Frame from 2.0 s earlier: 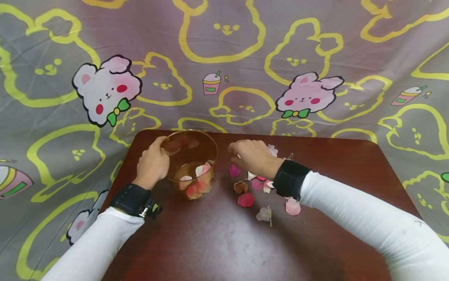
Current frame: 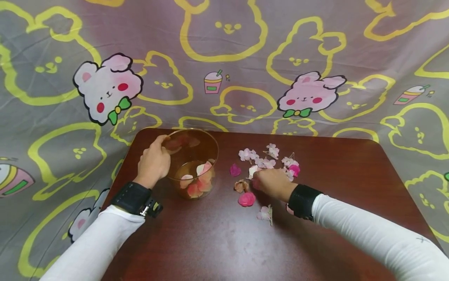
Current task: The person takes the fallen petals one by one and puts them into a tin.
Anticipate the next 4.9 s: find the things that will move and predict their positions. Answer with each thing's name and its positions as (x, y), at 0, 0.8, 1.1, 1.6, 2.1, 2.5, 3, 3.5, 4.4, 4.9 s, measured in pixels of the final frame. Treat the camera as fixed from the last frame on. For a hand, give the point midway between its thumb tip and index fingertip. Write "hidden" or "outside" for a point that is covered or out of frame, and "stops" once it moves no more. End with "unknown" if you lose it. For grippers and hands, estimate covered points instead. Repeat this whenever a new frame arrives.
rose pink petal: (255, 186) hidden hidden hidden hidden (248, 166) (241, 157) (229, 151) (207, 158) (209, 160)
right hand: (243, 184) (243, 186) (243, 187) (243, 182) (241, 175) (238, 170) (231, 161) (220, 155) (201, 161) (198, 162)

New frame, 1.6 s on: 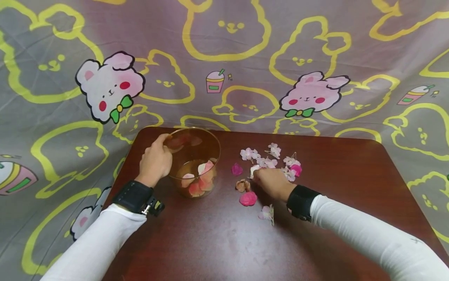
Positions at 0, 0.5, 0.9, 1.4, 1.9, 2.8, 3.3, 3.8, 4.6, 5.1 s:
rose pink petal: hidden hidden (250, 166) (243, 157) (231, 151) (209, 158) (211, 160) hidden hidden hidden
right hand: (244, 182) (243, 175) (240, 170) (233, 161) (222, 155) (203, 161) (200, 161) (218, 158) (237, 171) (238, 177)

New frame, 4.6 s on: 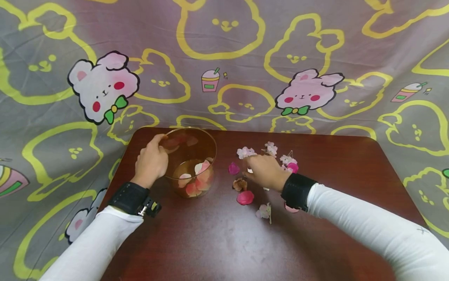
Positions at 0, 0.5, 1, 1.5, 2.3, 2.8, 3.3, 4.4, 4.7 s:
withered brown petal: (240, 185) (240, 185) (238, 186) (239, 185) (237, 175) (236, 167) (232, 157) (209, 153) (205, 155)
right hand: (234, 171) (235, 176) (232, 183) (231, 183) (230, 174) (229, 166) (225, 154) (204, 149) (200, 151)

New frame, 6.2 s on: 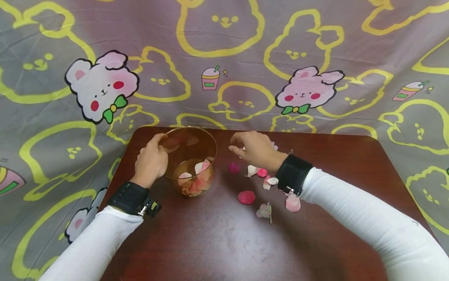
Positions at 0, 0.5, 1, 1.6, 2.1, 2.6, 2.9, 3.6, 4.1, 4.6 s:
bright magenta petal: (293, 167) (293, 167) (293, 167) (293, 167) (293, 167) (293, 167) (293, 167) (293, 165) (293, 163) (293, 155)
right hand: (220, 147) (233, 148) (243, 148) (261, 147) (270, 152) (282, 160) (285, 166) (285, 168) (286, 165) (287, 157)

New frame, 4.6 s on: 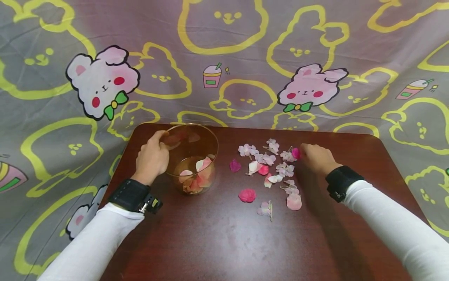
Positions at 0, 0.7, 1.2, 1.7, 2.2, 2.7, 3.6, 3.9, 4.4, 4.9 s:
bright magenta petal: (295, 154) (282, 153) (266, 152) (251, 156) (235, 153) (220, 153) (199, 181) stops
right hand: (289, 156) (275, 155) (261, 155) (245, 159) (233, 155) (218, 155) (210, 155) (220, 157) (243, 166) (261, 179)

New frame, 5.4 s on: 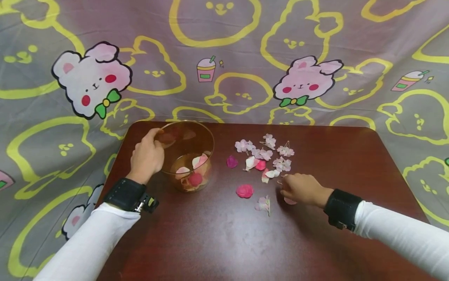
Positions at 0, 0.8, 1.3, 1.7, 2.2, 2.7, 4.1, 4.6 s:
round pale peach-pink petal: (290, 200) (289, 197) (288, 196) (287, 188) (289, 180) (286, 178) (264, 175) (251, 173)
right hand: (271, 190) (277, 197) (276, 195) (275, 188) (277, 180) (275, 178) (254, 176) (242, 174)

